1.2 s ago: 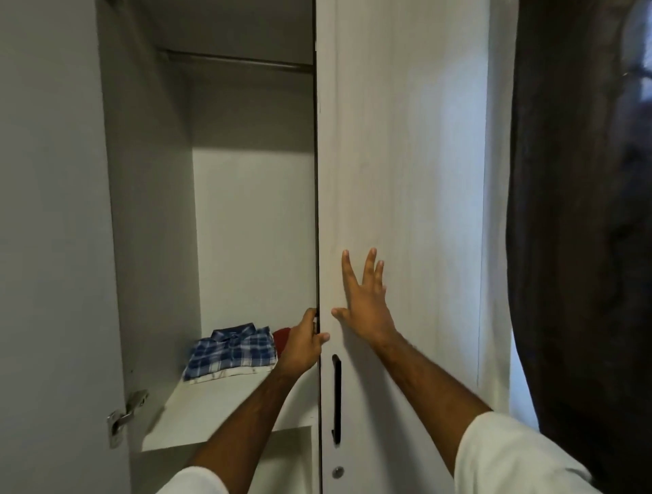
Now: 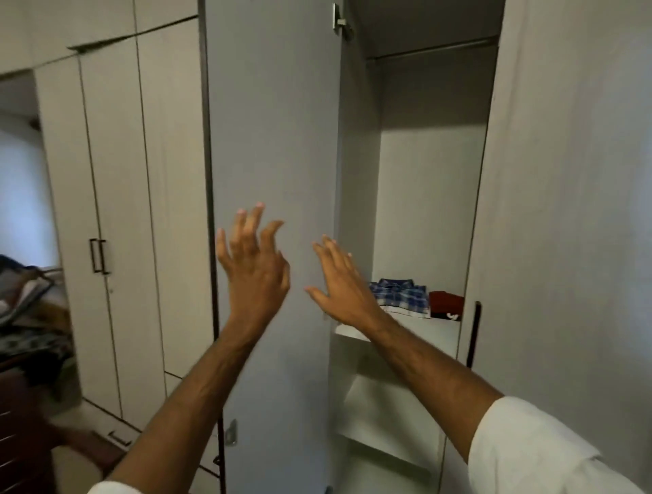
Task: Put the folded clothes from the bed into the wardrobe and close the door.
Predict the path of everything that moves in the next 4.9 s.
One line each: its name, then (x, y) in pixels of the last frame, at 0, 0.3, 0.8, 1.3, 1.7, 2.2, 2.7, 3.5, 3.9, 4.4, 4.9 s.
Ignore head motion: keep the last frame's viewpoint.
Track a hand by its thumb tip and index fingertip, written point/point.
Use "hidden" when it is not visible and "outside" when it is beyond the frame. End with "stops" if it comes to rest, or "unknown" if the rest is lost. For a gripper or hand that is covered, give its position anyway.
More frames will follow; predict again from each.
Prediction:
left wardrobe door with black handle: (275, 244) (270, 227) (308, 243) (384, 249) (384, 243) (377, 250) (351, 449) stops
maroon plastic armchair: (28, 443) (28, 443) (28, 443) (28, 443) (28, 443) (28, 443) (28, 443) (28, 443) (28, 443) outside outside
left hand: (281, 259)/(280, 224) (222, 256)/(211, 245) (272, 284)/(284, 276) (424, 336)/(410, 335) (449, 316)/(436, 317) (452, 312)/(440, 308) (380, 353)/(371, 328) outside outside outside outside
right hand: (310, 286)/(320, 242) (242, 287)/(254, 244) (281, 259)/(306, 228) (433, 265)/(460, 229) (453, 264)/(477, 224) (451, 262)/(475, 225) (388, 340)/(400, 305) outside/(117, 461) (71, 483)/(89, 452) (78, 473)/(97, 443) (90, 476)/(113, 460)

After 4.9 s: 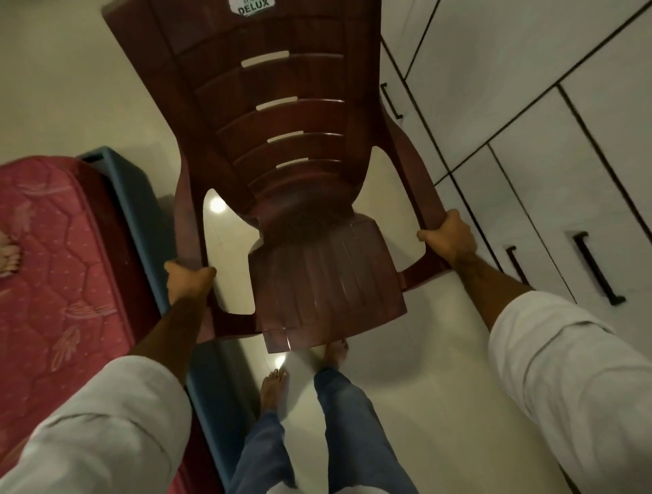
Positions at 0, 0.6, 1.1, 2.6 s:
maroon plastic armchair: (301, 194) (428, 369) outside outside
left hand: (213, 271)/(182, 266) (275, 341)/(256, 313) outside/(473, 489) outside
right hand: (418, 238)/(443, 225) outside outside outside

